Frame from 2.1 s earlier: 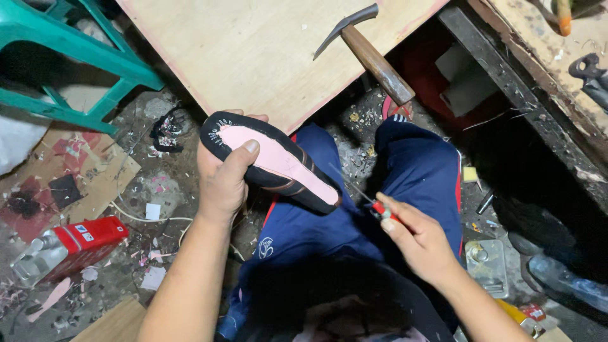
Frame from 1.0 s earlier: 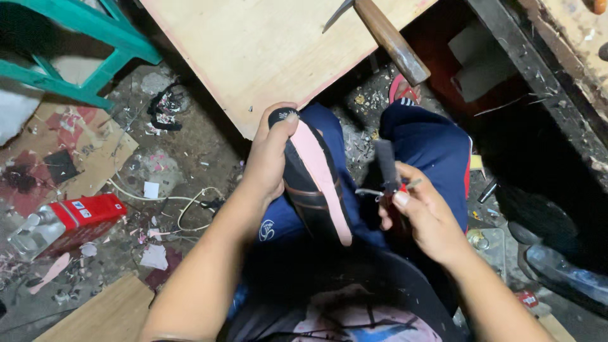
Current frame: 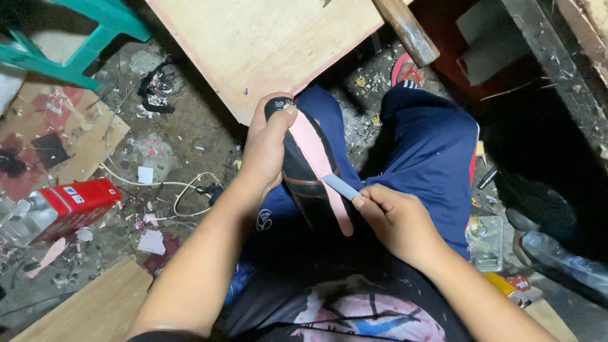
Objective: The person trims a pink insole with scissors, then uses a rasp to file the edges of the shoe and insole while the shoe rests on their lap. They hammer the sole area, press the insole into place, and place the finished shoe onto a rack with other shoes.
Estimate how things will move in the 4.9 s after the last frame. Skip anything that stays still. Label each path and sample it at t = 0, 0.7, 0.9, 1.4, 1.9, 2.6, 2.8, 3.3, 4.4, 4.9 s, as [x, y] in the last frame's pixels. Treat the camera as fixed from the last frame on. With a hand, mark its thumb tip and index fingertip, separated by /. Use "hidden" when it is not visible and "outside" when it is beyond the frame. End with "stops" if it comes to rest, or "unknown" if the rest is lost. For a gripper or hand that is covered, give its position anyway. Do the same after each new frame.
black shoe with pink insole: [312, 167] [303, 163] [299, 164] [290, 147] [279, 150] [336, 166] [340, 163] [333, 144] hidden hidden
red-handled knife: [361, 201] [360, 205] [363, 209] [368, 177] [425, 180] outside outside outside outside outside
left hand: [290, 110]/[292, 96] [274, 119]/[268, 101] [269, 120]/[263, 102] [272, 126]/[244, 90] [237, 118]/[229, 91] [336, 174]/[335, 123] [349, 180]/[340, 117] [343, 171]/[326, 99] [353, 129]/[345, 94] unknown
right hand: [357, 200]/[361, 205] [357, 206]/[361, 213] [360, 211]/[366, 216] [340, 189]/[353, 162] [390, 184]/[404, 170] [581, 146]/[603, 131] outside outside unknown

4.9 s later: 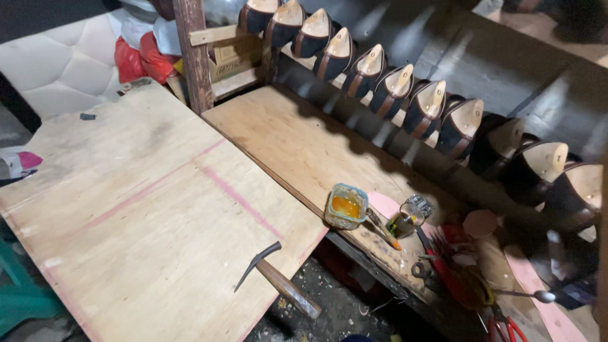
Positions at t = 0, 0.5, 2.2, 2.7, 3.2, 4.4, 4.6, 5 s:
red-handled knife: [444, 270] [444, 270] [444, 270] [444, 270] [444, 270] [445, 262] [445, 261] [454, 297]
black shoe with pink insole: hidden hidden hidden [602, 193] [346, 314] outside outside outside

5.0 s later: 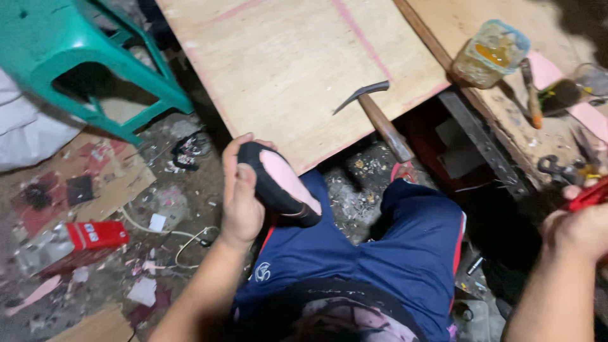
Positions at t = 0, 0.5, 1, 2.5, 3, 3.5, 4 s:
red-handled knife: [589, 196] [328, 238] [318, 247] [327, 248] [376, 203] [329, 231] [352, 204]
black shoe with pink insole: [281, 184] [283, 207] [279, 208] [286, 207] [301, 221] [296, 225] [302, 230]
left hand: [245, 168]/[252, 137] [279, 226]/[253, 180] [275, 231]/[247, 185] [287, 224]/[256, 187] [281, 201]/[305, 164] [268, 175]/[310, 164] [284, 167]/[331, 177]
right hand: [587, 176]/[586, 163] [343, 258]/[333, 224] [332, 261]/[320, 233] [339, 261]/[329, 237] [334, 238]/[341, 212] [324, 239]/[330, 212] [352, 222]/[350, 204]

